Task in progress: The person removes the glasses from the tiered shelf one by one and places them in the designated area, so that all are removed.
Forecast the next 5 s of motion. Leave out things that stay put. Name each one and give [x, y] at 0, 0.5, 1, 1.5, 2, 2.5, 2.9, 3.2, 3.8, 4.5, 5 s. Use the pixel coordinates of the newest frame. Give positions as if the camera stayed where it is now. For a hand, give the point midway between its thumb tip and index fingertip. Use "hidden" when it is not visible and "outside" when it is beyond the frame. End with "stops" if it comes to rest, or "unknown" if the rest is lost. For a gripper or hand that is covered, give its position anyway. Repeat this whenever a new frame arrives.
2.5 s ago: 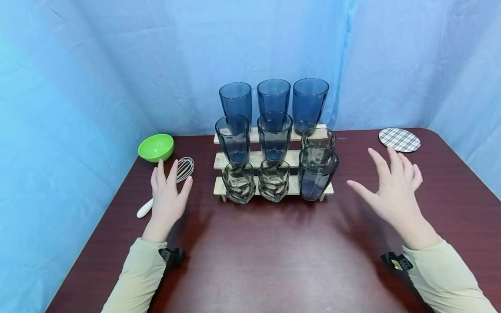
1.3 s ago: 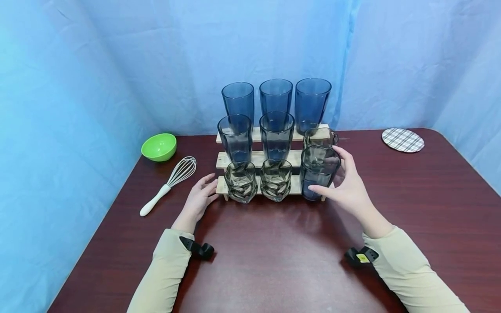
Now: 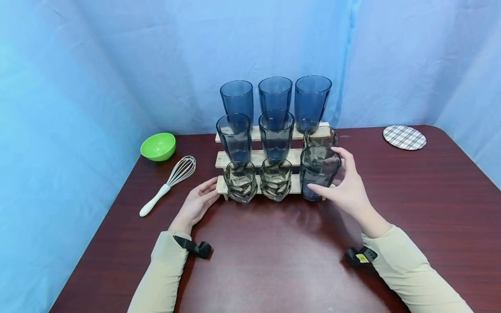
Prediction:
tall smoky gray glass: [318, 173] [319, 173] [329, 175] [350, 174] [368, 176] [375, 178] [379, 172] [387, 165] [401, 147] [402, 141] [404, 139]
right hand: [324, 165] [325, 164] [334, 165] [357, 166] [375, 168] [381, 170] [390, 163] [396, 154] [407, 135] [408, 133] [411, 129]

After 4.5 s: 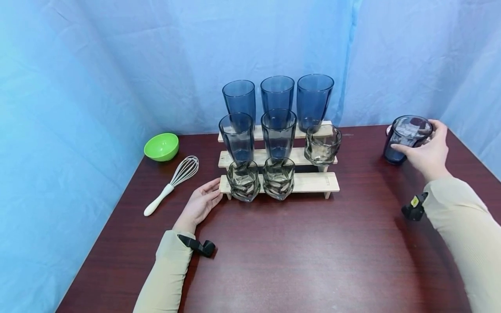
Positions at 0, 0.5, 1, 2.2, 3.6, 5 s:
right hand: [411, 131] [415, 127] [416, 127] [422, 137] [363, 154] [306, 170]

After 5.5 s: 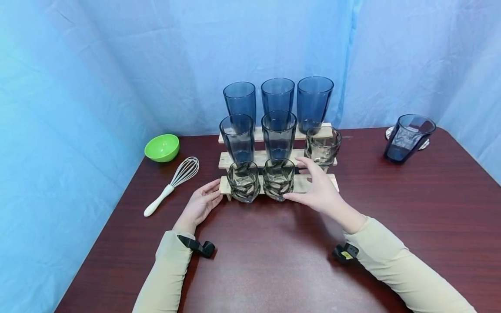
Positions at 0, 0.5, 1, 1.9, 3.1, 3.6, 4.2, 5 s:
short twisted smoky glass: [279, 180] [279, 180] [278, 180] [279, 180] [282, 183] [281, 183] [289, 185] [317, 195]
right hand: [294, 175] [288, 174] [286, 174] [285, 173] [285, 176] [284, 176] [291, 178] [319, 187]

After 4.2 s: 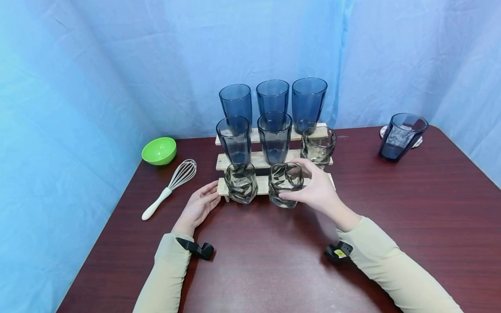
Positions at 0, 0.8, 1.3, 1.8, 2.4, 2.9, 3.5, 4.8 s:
short twisted smoky glass: [286, 185] [314, 194] [334, 193] [349, 186] [359, 169] [364, 160] [363, 156] [361, 149]
right hand: [288, 178] [315, 186] [336, 185] [350, 179] [364, 161] [370, 152] [367, 146] [367, 142]

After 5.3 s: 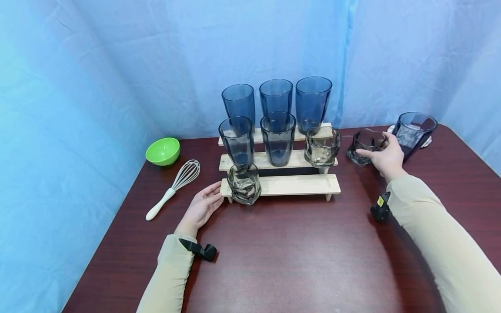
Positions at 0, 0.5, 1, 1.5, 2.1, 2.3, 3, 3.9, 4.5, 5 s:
right hand: [373, 141] [373, 140] [375, 142] [377, 146] [376, 155] [373, 157] [342, 172] [281, 184] [261, 181] [252, 179]

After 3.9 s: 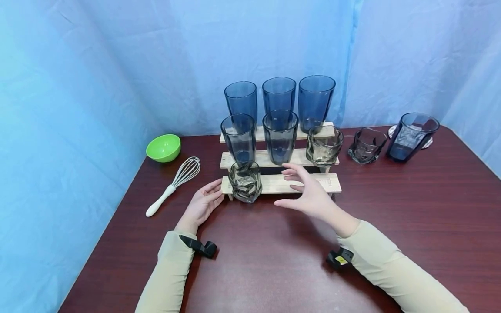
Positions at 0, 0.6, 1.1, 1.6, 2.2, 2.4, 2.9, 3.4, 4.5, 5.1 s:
short twisted smoky glass: [245, 182] [245, 182] [245, 182] [245, 183] [245, 182] [245, 182] [245, 183] [249, 186] [278, 192] [309, 190]
right hand: [283, 182] [262, 180] [254, 177] [252, 174] [251, 175] [250, 175] [249, 176] [251, 180] [279, 186] [309, 184]

